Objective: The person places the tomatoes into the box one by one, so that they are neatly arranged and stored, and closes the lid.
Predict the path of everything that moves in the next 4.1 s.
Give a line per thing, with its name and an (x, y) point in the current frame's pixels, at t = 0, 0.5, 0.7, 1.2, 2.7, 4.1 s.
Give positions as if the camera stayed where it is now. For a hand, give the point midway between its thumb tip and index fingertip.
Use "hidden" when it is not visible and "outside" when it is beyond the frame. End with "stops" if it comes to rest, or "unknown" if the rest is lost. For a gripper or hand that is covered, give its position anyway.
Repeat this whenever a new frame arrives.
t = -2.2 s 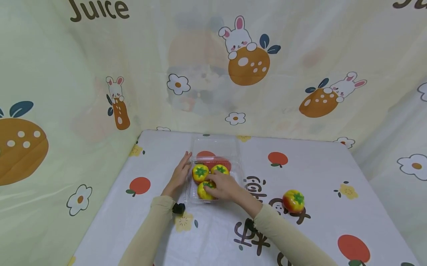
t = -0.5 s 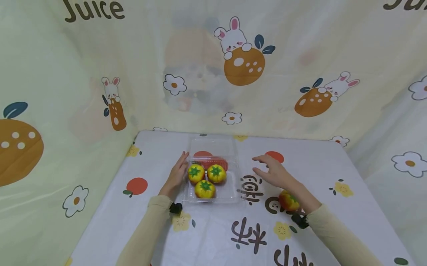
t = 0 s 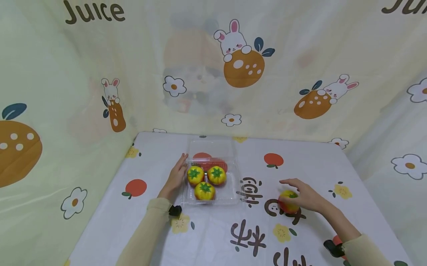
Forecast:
red and yellow tomato: (288, 202) (289, 201) (290, 202) (286, 196) (227, 187) (227, 189)
right hand: (284, 188) (287, 196) (289, 197) (287, 189) (231, 185) (231, 184)

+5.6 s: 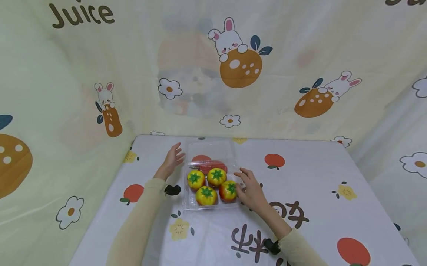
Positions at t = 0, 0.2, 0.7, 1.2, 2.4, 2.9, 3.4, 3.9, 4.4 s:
clear plastic box with hinged lid: (212, 177) (212, 177) (211, 176) (210, 173) stops

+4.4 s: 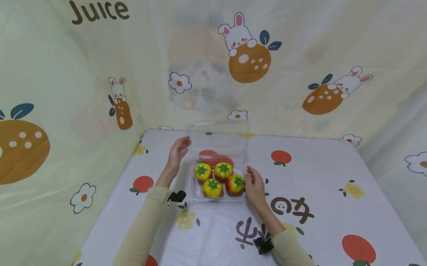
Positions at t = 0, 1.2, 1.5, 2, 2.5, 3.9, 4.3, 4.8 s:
clear plastic box with hinged lid: (218, 166) (217, 168) (217, 169) (218, 169) (217, 171) (217, 173) stops
left hand: (194, 139) (192, 145) (193, 147) (194, 147) (195, 142) (197, 147) (196, 150) (195, 154)

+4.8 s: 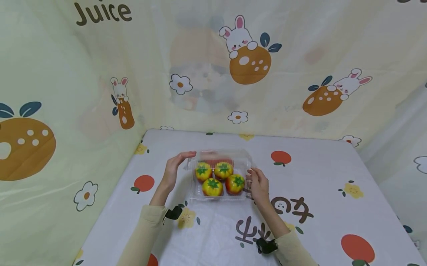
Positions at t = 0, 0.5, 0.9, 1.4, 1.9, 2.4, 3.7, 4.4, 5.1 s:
left hand: (196, 154) (197, 159) (197, 162) (197, 166) (198, 168) (200, 169) (202, 171) stops
right hand: (257, 168) (259, 167) (261, 169) (261, 170) (261, 169) (263, 168) (264, 170) (261, 180) (260, 188)

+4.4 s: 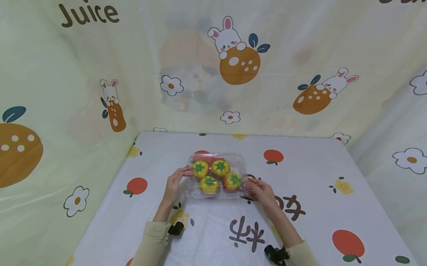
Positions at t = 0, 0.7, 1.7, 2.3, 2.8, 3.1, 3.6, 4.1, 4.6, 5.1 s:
left hand: (195, 172) (195, 173) (195, 172) (191, 170) (192, 175) (194, 179) (196, 182) stops

